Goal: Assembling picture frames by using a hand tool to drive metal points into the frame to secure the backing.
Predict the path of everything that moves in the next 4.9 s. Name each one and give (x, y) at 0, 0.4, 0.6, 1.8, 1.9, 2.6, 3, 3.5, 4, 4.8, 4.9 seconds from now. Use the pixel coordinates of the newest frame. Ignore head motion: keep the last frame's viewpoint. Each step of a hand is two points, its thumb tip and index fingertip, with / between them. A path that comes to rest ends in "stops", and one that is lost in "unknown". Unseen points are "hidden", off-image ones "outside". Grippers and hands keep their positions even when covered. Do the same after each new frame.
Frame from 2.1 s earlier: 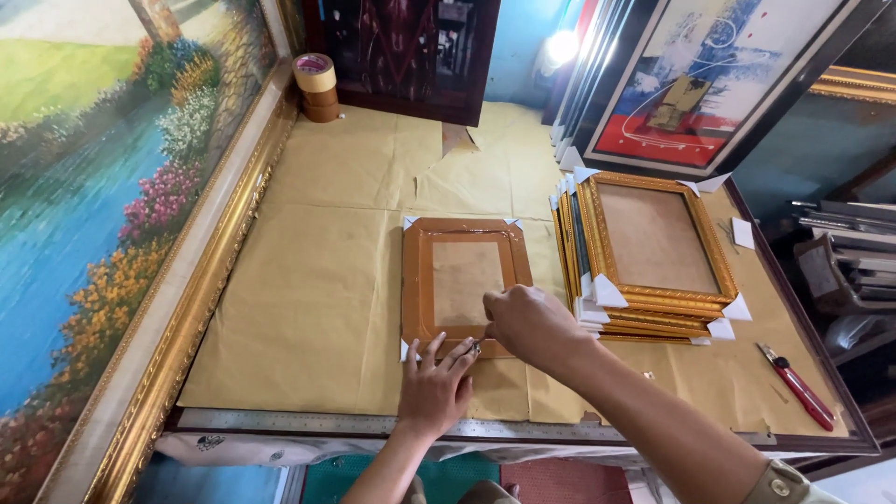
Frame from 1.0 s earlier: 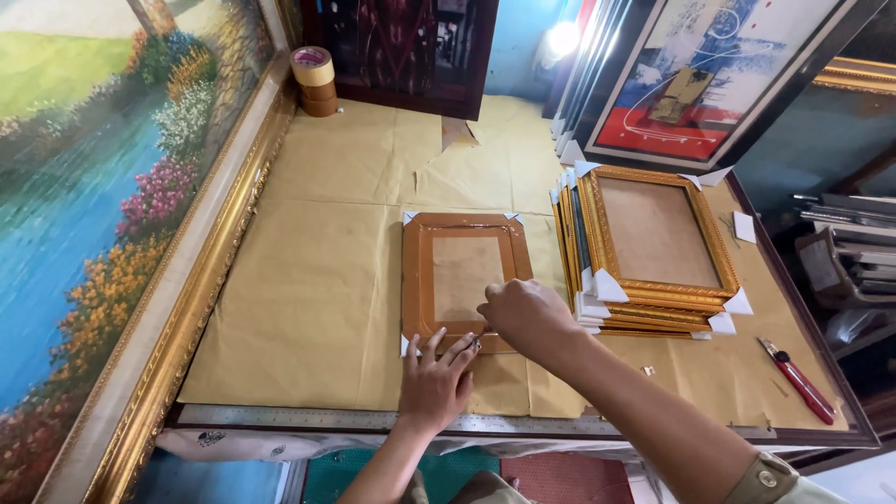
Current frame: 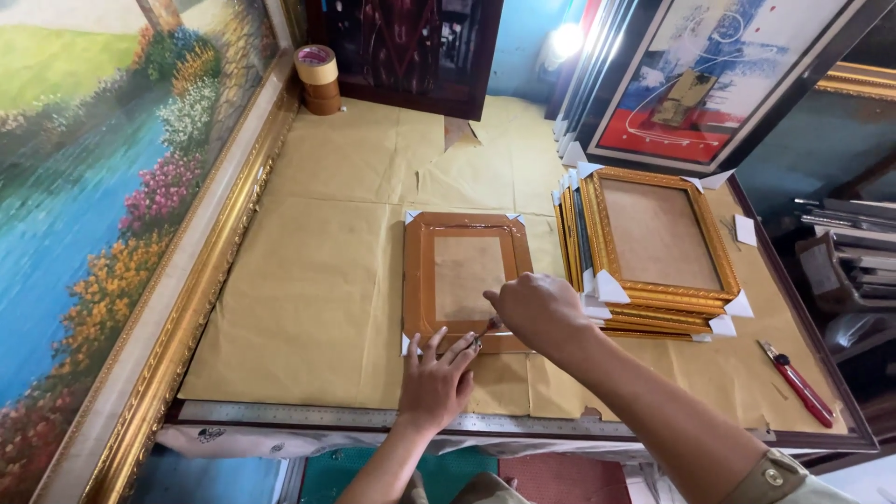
red-handled screwdriver: (491, 325) (490, 326) (491, 324) (493, 320) (495, 320) (493, 326) (493, 321) (497, 316) (493, 327) (502, 312) (504, 312)
right hand: (492, 302)/(507, 305) (495, 320)/(493, 320) (513, 311)/(492, 332) (507, 313)/(500, 320) (521, 315)/(492, 331) (522, 322)/(506, 317) (503, 319)/(496, 323) (480, 346)/(495, 248) (514, 319)/(512, 309) (492, 347)/(494, 241) (484, 333)/(504, 241)

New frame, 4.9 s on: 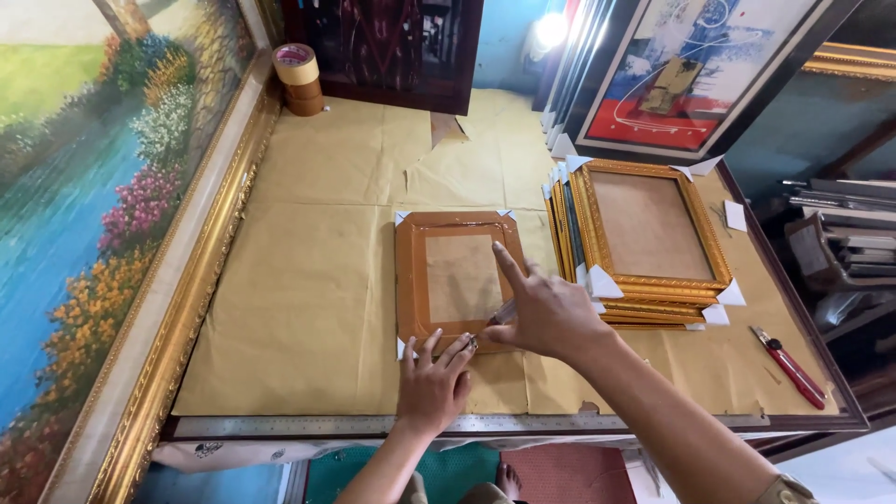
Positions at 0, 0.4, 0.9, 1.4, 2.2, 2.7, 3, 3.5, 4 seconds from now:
red-handled screwdriver: (498, 316) (493, 326) (492, 319) (491, 323) (494, 319) (488, 324) (488, 325) (491, 321) (486, 332)
right hand: (478, 339)/(495, 244) (495, 313)/(517, 305) (505, 316)/(488, 328) (475, 300)/(524, 292) (502, 320)/(486, 333) (473, 302)/(515, 287) (489, 313)/(506, 304) (509, 318)/(492, 329) (470, 323)/(507, 287)

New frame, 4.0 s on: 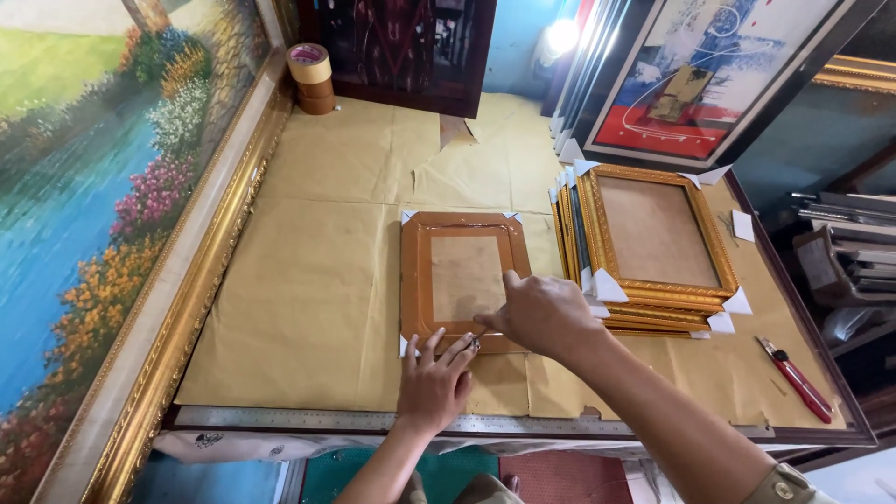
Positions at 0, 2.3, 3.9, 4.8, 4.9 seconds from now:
left hand: (468, 369)/(475, 347) (695, 129)/(690, 156) outside (480, 388)/(475, 350) (479, 387)/(476, 350)
right hand: (473, 321)/(511, 287) (505, 324)/(490, 315) (472, 298)/(516, 288) (530, 316)/(463, 306) (501, 343)/(458, 268)

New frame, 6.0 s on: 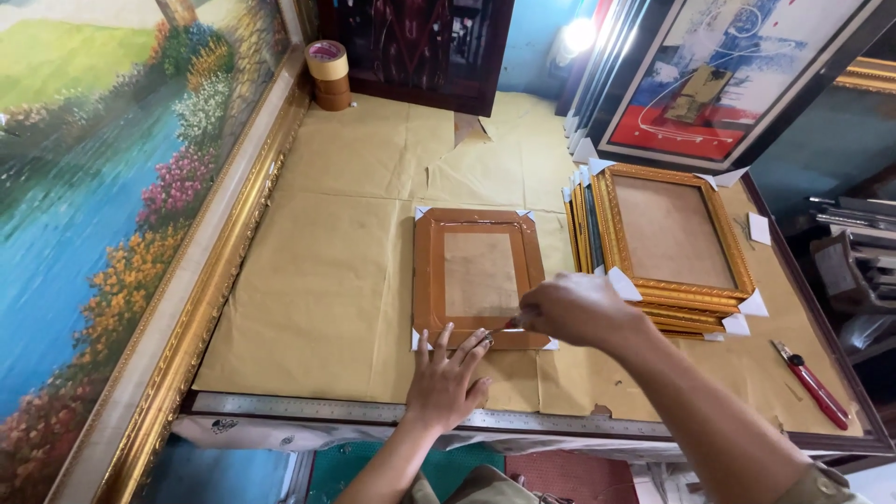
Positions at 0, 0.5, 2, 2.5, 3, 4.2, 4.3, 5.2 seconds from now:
red-handled screwdriver: (515, 322) (554, 296) (478, 323) (475, 333) (481, 324) stops
right hand: (523, 319)/(522, 313) (539, 328)/(542, 294) (482, 331)/(479, 325) (479, 335)/(481, 327) (486, 332)/(486, 323) (483, 331)/(485, 322) stops

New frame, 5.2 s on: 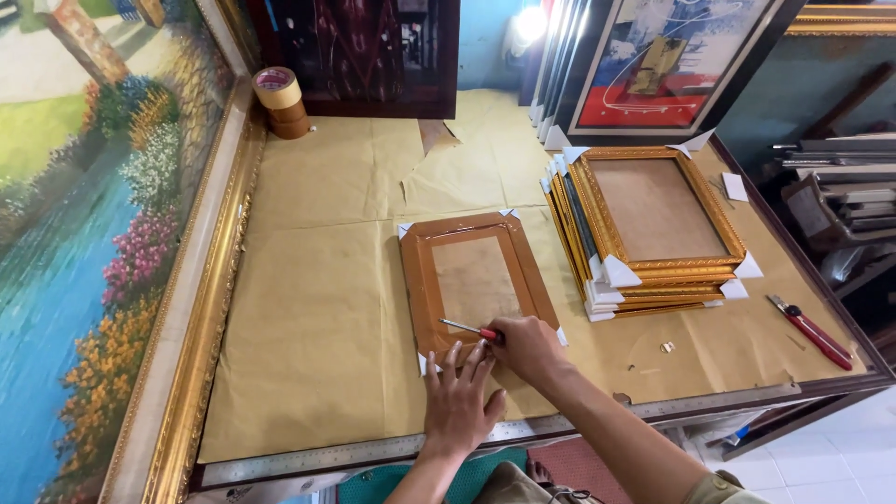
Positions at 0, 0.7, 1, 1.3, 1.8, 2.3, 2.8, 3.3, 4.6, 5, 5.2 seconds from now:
red-handled screwdriver: (484, 333) (581, 330) (676, 356) (658, 352) (723, 366) (670, 353) (752, 362) (678, 353) (412, 238) (377, 208) (377, 220)
picture frame with brown taped back: (476, 284) (476, 284) (476, 284) (476, 284) (476, 284) (476, 284) (476, 284) (476, 284) (339, 204) (311, 180) (314, 182)
small metal hanger: hidden hidden (493, 342) (498, 343) (546, 350) (597, 358) (635, 353) (671, 348) stops
left hand: (503, 389)/(492, 354) (506, 389)/(499, 340) (508, 373)/(503, 342) (511, 354)/(512, 350) (534, 350)/(535, 341) (612, 361)/(615, 356) (689, 352)/(692, 352) (601, 352)/(598, 348) (322, 273)/(282, 248) (313, 264)/(291, 252) (314, 267)/(291, 252)
right hand: (486, 338)/(489, 336) (558, 348)/(565, 349) (649, 370)/(656, 369) (644, 367)/(648, 365) (685, 363)/(684, 362) (659, 367)/(655, 359) (727, 364)/(722, 361) (664, 357)/(653, 367) (390, 245)/(388, 244) (358, 216)/(360, 224) (358, 230)/(358, 232)

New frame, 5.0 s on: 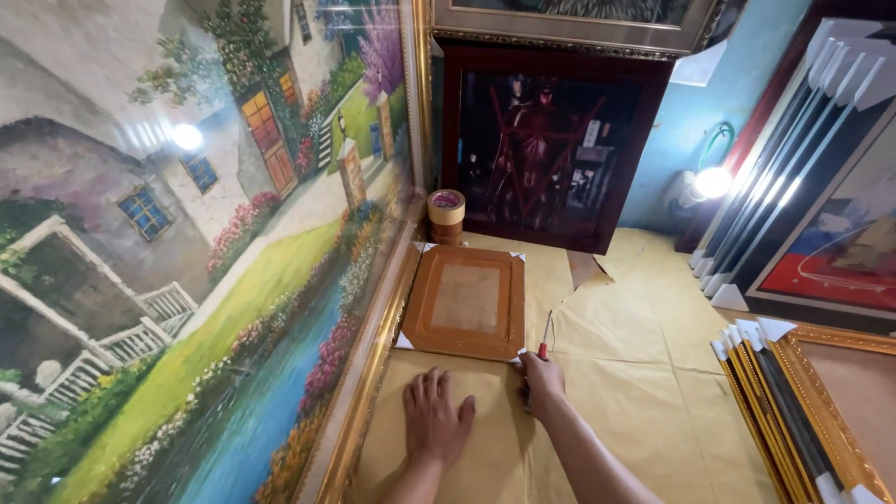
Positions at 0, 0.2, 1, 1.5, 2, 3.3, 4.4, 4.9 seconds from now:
red-handled screwdriver: (543, 349) (544, 363) outside outside outside outside outside outside
gold picture frame with taped back: (857, 406) (857, 406) (857, 406) (877, 424) (860, 405) (648, 459) outside (645, 457)
left hand: (471, 398)/(448, 378) (469, 399)/(447, 376) outside/(605, 494) outside/(857, 492) (859, 501)/(803, 465) (608, 491)/(584, 472) outside outside
right hand: (522, 353)/(522, 361) (523, 370)/(519, 371) outside outside outside outside outside outside

